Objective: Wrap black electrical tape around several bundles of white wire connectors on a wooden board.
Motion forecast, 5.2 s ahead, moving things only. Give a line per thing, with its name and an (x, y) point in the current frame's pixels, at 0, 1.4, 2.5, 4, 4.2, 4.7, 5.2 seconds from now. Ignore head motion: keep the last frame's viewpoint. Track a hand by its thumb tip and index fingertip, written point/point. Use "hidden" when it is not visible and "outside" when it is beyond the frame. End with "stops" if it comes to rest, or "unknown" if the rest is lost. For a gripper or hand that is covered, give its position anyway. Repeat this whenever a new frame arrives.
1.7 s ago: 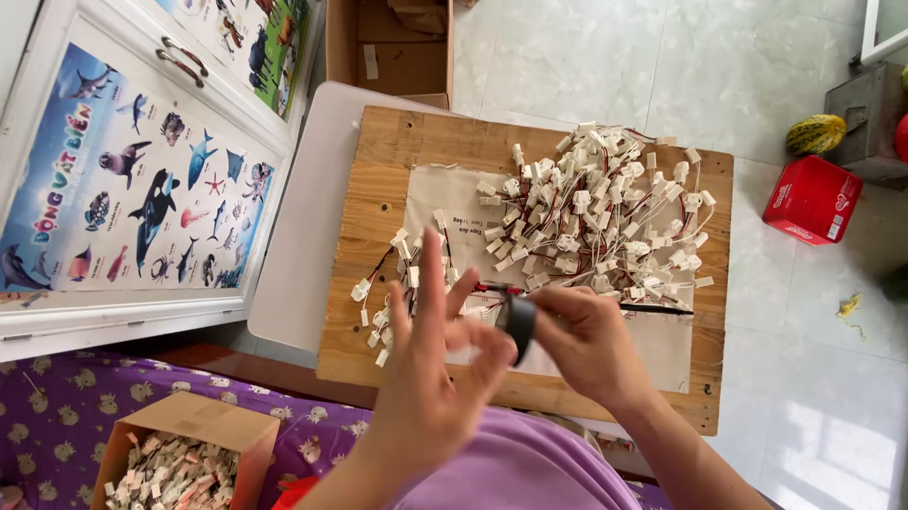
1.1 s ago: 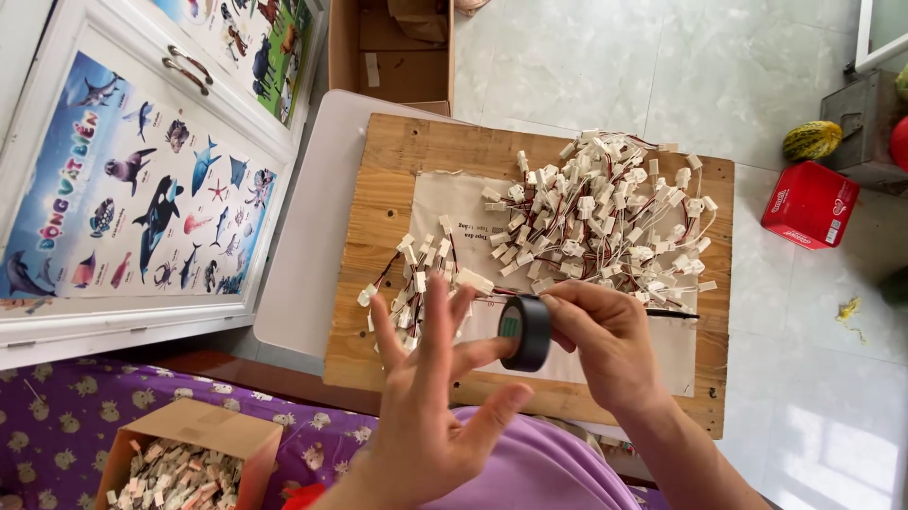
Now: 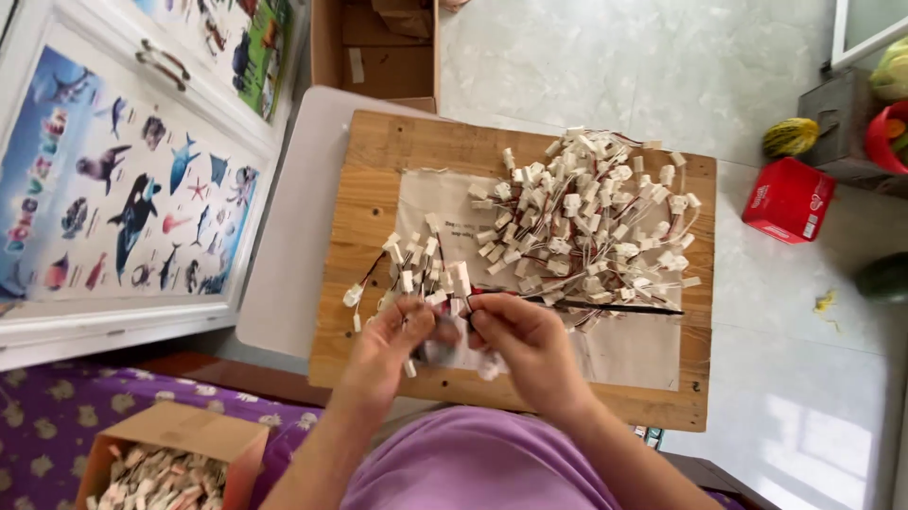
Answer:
black electrical tape roll: (440, 337) (475, 254) (499, 321) (513, 335) (503, 310) (506, 307) (468, 349)
short wire harness with white connectors: hidden (532, 263) (506, 296) (515, 298) (495, 340) (498, 313) (489, 329)
left hand: (428, 314)/(436, 316) (518, 259)/(488, 233) (499, 308)/(438, 245) (471, 366)/(409, 273) (401, 251)/(439, 212) (495, 336)/(491, 290) (486, 337)/(483, 340)
right hand: (481, 321)/(470, 309) (527, 278)/(520, 262) (520, 313)/(518, 308) (542, 309)/(531, 306) (520, 356)/(513, 352) (522, 332)/(513, 334) (503, 338)/(500, 323)

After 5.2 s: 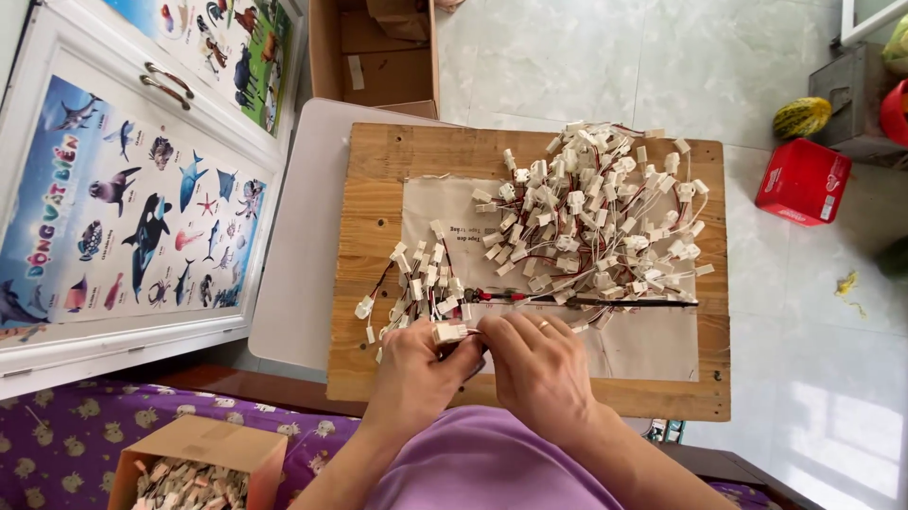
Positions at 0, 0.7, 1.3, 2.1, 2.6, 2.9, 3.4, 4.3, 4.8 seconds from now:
black electrical tape roll: (457, 354) (420, 301) (383, 285) (497, 265) (528, 247) (538, 256) (497, 192) (434, 283) (418, 308)
short wire harness with white connectors: (475, 333) (463, 326) (412, 309) hidden hidden hidden hidden hidden hidden
short wire harness with white connectors: hidden hidden (555, 227) (605, 252) (608, 263) (600, 257) (541, 225) (482, 294) (491, 300)
left hand: (474, 341)/(472, 344) (455, 304)/(438, 283) (414, 285)/(388, 279) (532, 283)/(506, 248) (562, 269)/(545, 237) (569, 273)/(547, 232) (501, 216)/(500, 170) (445, 304)/(443, 280) (437, 311)/(432, 293)
right hand: (488, 341)/(485, 327) (470, 346)/(468, 345) (559, 228)/(552, 220) (639, 223)/(635, 214) (718, 245)/(694, 256) (693, 249)/(677, 251) (625, 255)/(597, 198) (501, 300)/(501, 295) (506, 316)/(512, 312)

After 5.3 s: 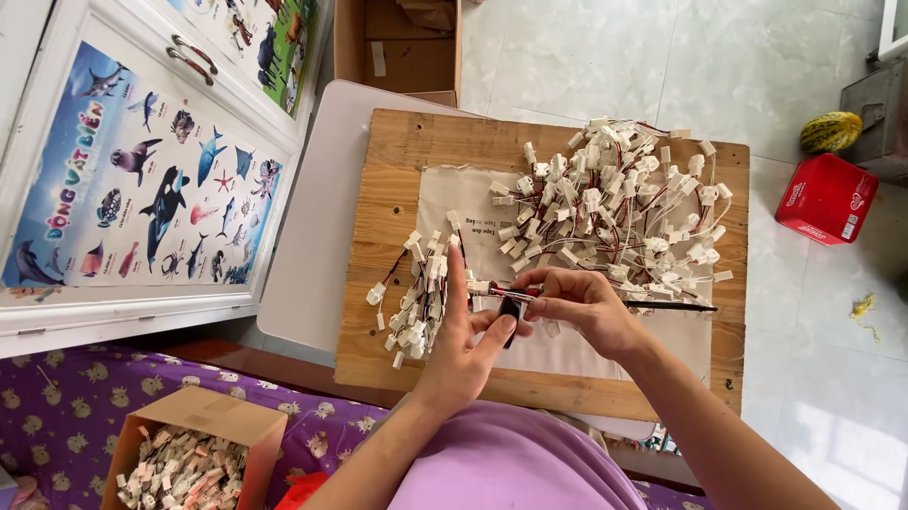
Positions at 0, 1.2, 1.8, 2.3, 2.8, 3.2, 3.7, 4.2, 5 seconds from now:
black electrical tape roll: (508, 320) (505, 319) (512, 300) (559, 287) (534, 302) (552, 275) (510, 330) (481, 329) (430, 295)
short wire harness with white connectors: (516, 293) (518, 298) (516, 298) (554, 313) (534, 297) (548, 304) (513, 297) (510, 311) (504, 318)
left hand: (508, 320)/(449, 248) (511, 292)/(458, 244) (419, 272)/(432, 209) (505, 253)/(495, 149) (454, 282)/(476, 198) (565, 284)/(549, 151) (493, 321)/(475, 252) (507, 325)/(510, 314) (434, 263)/(445, 260)
right hand: (537, 306)/(546, 315) (525, 316)/(528, 316) (532, 313)/(524, 311) (544, 329)/(534, 312) (565, 313)/(551, 309) (542, 316)/(542, 318) (537, 308)/(534, 301) (521, 322)/(515, 305) (507, 303)/(502, 301)

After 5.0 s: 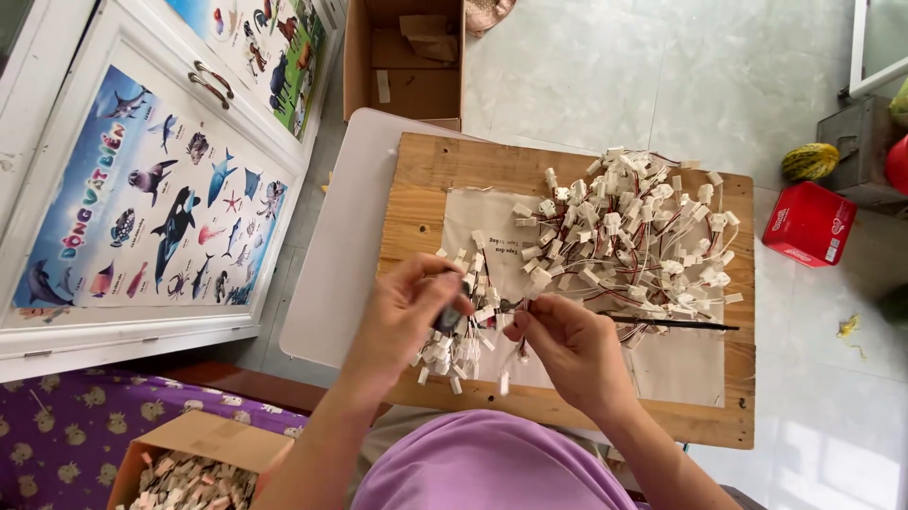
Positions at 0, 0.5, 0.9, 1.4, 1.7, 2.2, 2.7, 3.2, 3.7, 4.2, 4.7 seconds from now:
black electrical tape roll: (451, 310) (477, 290) (434, 283) (436, 278) (415, 261) (428, 248) (395, 286) (432, 264) (495, 277) (481, 278) (529, 322)
short wire harness with white connectors: (521, 333) (514, 335) (458, 310) hidden hidden hidden hidden hidden hidden hidden hidden
short wire harness with white connectors: hidden hidden hidden hidden hidden hidden (622, 182) (648, 279) (537, 294) (529, 295) (537, 301)
left hand: (456, 278)/(465, 276) (510, 297)/(488, 278) (464, 300)/(438, 270) (464, 312)/(432, 259) (460, 279)/(416, 244) (466, 254)/(435, 228) (434, 286)/(401, 265) (470, 270)/(440, 244) (528, 285)/(505, 268) (504, 288)/(493, 265) (536, 322)/(479, 244)
right hand: (524, 319)/(518, 316) (507, 319)/(499, 284) (633, 323)/(631, 301) (651, 333)/(657, 323) (676, 219)/(654, 197) (656, 250)/(653, 251) (619, 195)/(610, 191) (660, 303)/(635, 292) (537, 304)/(529, 285) (539, 307)/(542, 301) (553, 321)/(549, 315)

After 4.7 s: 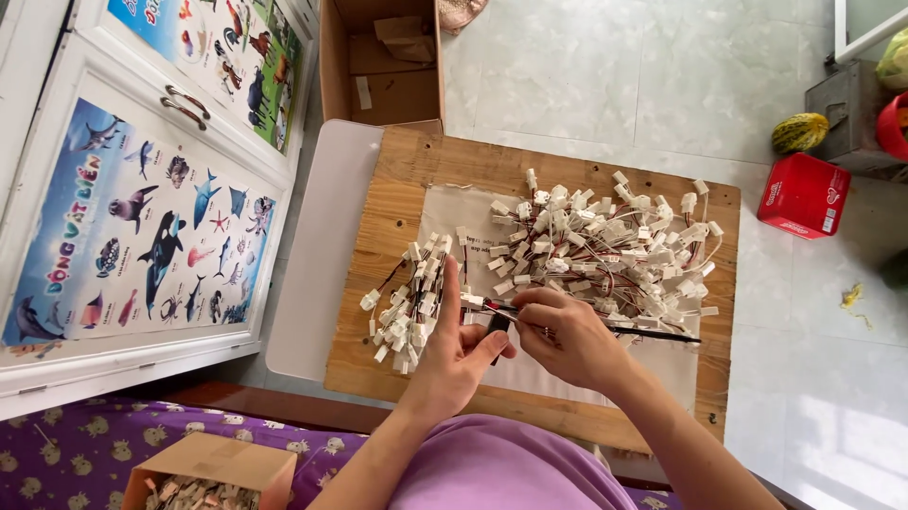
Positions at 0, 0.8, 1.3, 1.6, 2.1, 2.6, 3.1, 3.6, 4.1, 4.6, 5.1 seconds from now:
black electrical tape roll: (497, 336) (499, 332) (545, 336) (547, 333) (509, 334) (494, 364) (467, 293) (407, 275) (498, 269) (449, 281) (464, 319)
short wire harness with white connectors: (505, 313) (503, 309) (534, 302) (552, 315) (506, 338) (505, 335) (512, 330) (434, 298) hidden hidden hidden
short wire harness with white connectors: hidden hidden hidden hidden hidden hidden hidden hidden (565, 280) (498, 300) (501, 305)
left hand: (503, 336)/(444, 260) (474, 304)/(438, 251) (504, 352)/(455, 257) (554, 373)/(486, 227) (506, 354)/(507, 313) (505, 341)/(498, 363) (491, 302)/(482, 281) (439, 283)/(409, 260) (532, 272)/(509, 253) (477, 297)/(462, 271) (458, 321)/(461, 287)
right hand: (523, 332)/(520, 326) (526, 331)/(519, 320) (571, 311)/(558, 308) (546, 346)/(539, 356) (520, 351)/(517, 351) (524, 341)/(522, 327) (520, 331)/(501, 328) (548, 237)/(541, 232) (595, 268)/(590, 252) (499, 309)/(504, 300) (520, 324)/(517, 318)

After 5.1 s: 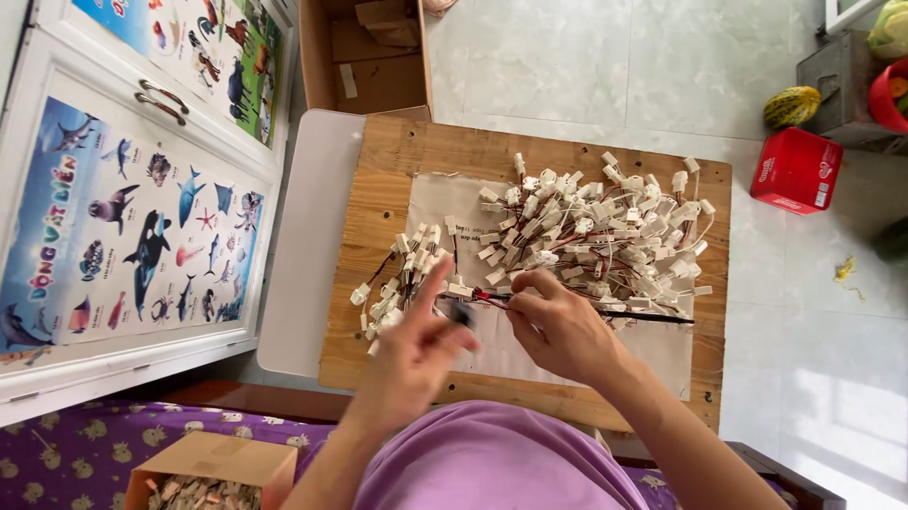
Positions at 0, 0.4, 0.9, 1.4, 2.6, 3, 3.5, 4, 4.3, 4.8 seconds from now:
black electrical tape roll: (460, 315) (493, 322) (494, 323) (534, 338) (507, 328) (527, 315) (528, 333) (512, 348) (509, 332) (490, 348)
short wire harness with white connectors: (497, 299) (502, 300) (499, 301) (525, 302) (505, 332) (518, 346) (514, 357) (513, 326) (520, 318) (508, 334)
left hand: (453, 317)/(455, 282) (502, 317)/(451, 241) (489, 301)/(435, 243) (508, 345)/(447, 243) (508, 375)/(443, 260) (475, 300)/(471, 209) (424, 275)/(458, 223) (497, 355)/(471, 297) (522, 357)/(497, 272) (499, 341)/(502, 336)
right hand: (516, 317)/(513, 312) (517, 319)/(513, 316) (519, 327)/(510, 315) (557, 306)/(544, 301) (542, 336)/(530, 327) (542, 377)/(538, 377) (552, 362)/(538, 368) (541, 348)/(530, 341) (532, 339)/(530, 313) (519, 342)/(518, 328)

